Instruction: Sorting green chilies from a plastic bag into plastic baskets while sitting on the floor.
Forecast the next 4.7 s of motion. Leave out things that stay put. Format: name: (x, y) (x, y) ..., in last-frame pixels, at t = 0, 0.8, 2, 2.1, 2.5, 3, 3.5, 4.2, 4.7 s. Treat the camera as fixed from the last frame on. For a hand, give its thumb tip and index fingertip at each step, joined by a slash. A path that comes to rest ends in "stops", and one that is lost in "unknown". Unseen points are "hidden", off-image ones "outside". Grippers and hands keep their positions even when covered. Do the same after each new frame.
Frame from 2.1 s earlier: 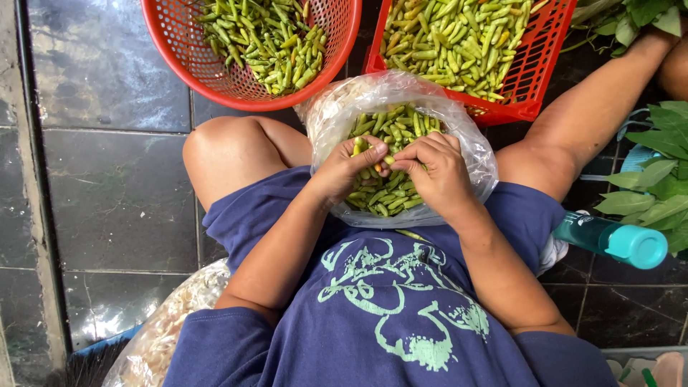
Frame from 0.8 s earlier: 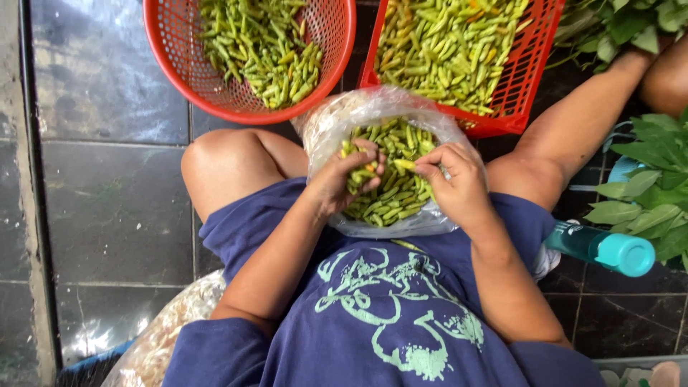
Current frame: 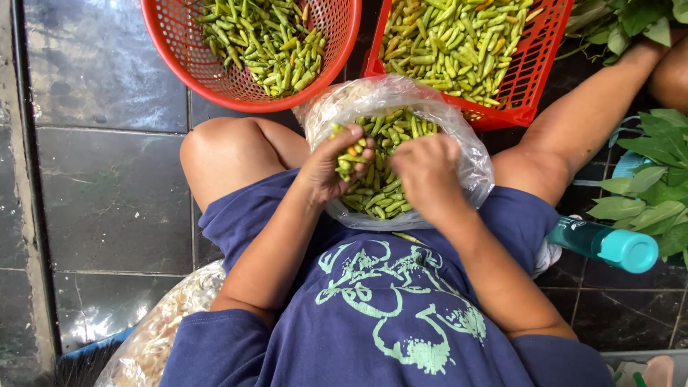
handful of green chilies: (350, 154) (377, 170) (367, 156) (367, 155) (367, 153) (371, 162) (363, 154) (366, 150) (370, 162)
pale green chili: hidden hidden hidden hidden hidden hidden hidden (410, 149) (394, 164)
left hand: (358, 127)/(360, 133) (394, 154)/(399, 149) (372, 133)/(376, 128) (371, 132)/(375, 128) (365, 126)/(375, 127) (382, 142)/(382, 144) (366, 129)/(366, 133) (387, 149)/(384, 139) (388, 151)/(388, 152)
right hand: (397, 165)/(390, 163) (400, 146)/(409, 148) (386, 199)/(385, 189) (387, 193)/(389, 186) (418, 167)/(420, 164) (387, 155)/(396, 153) (386, 180)/(385, 176) (421, 157)/(423, 148) (396, 166)/(404, 165)

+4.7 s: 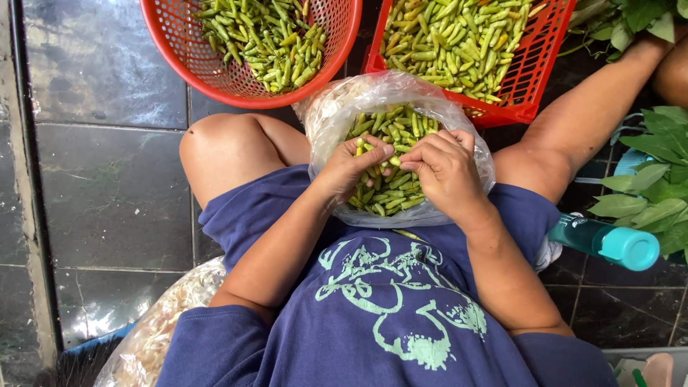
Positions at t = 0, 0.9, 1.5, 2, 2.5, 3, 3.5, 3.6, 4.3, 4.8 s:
handful of green chilies: (370, 159) (369, 160) (368, 157) (374, 157) (379, 164) outside hidden hidden hidden hidden
left hand: (388, 148)/(387, 150) (379, 148)/(378, 143) (378, 140)/(377, 137) (386, 143)/(390, 136) (388, 143)/(394, 149) outside (403, 17)/(419, 4) (392, 39)/(403, 26) (401, 134)/(395, 113) (391, 126)/(392, 142)
right hand: (396, 163)/(404, 162) (438, 140)/(417, 131) (417, 162)/(423, 152) (398, 154)/(402, 151) (414, 156)/(412, 158) (429, 162)/(427, 161) (435, 151)/(433, 143) (432, 143)/(436, 134) (404, 146)/(410, 139) (422, 143)/(416, 149)

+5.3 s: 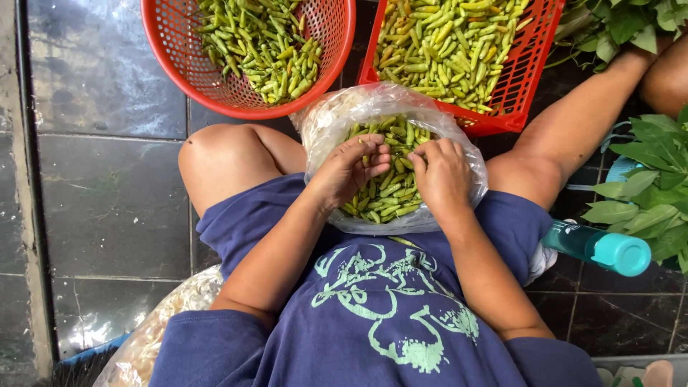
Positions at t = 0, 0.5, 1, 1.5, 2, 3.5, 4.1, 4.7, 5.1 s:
small bunch of green chilies: (367, 161) (361, 156) (375, 164) (373, 162) (354, 163) (359, 173) (370, 174) (364, 182) (365, 176)
left hand: (373, 143)/(380, 137) (366, 135)/(373, 132) (380, 144)/(382, 155) (380, 144)/(378, 157) (348, 142)/(358, 147) (364, 149)/(371, 153) (378, 162)/(379, 168) (371, 161)/(373, 166) (372, 154)/(375, 160)
right hand: (409, 159)/(420, 154) (403, 157)/(408, 152) (392, 170)/(392, 173) (395, 175)/(396, 165) (389, 154)/(397, 145) (401, 175)/(411, 166) (389, 178)/(395, 174) (424, 156)/(425, 154) (390, 184)/(393, 181)

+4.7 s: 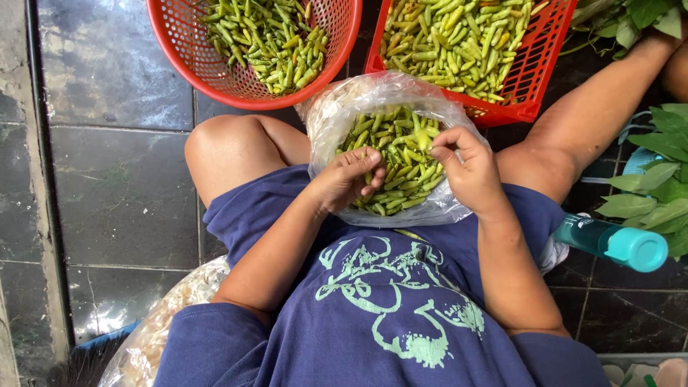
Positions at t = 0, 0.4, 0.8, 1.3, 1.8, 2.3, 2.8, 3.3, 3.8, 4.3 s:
small bunch of green chilies: (369, 176) (370, 170) (357, 159) (360, 153) (365, 162) (366, 160) (373, 160) (368, 159) (375, 170) (375, 171)
pale green chili: hidden hidden hidden hidden hidden hidden hidden hidden (408, 161) (388, 166)
left hand: (376, 154)/(378, 160) (377, 148)/(380, 154) (360, 132)/(372, 141) (357, 129)/(367, 133) (367, 140)/(373, 141) (386, 156)/(388, 153) (379, 150)/(382, 152) (368, 141)/(376, 138) (386, 153)/(390, 153) (381, 155)/(385, 162)
right hand: (430, 149)/(431, 147) (395, 178)/(398, 175) (421, 145)/(424, 134) (411, 165)/(419, 162) (408, 150)/(413, 140) (392, 154)/(393, 149) (392, 168)/(393, 172) (390, 188)/(394, 183) (408, 172)/(413, 155) (391, 167)/(393, 165)

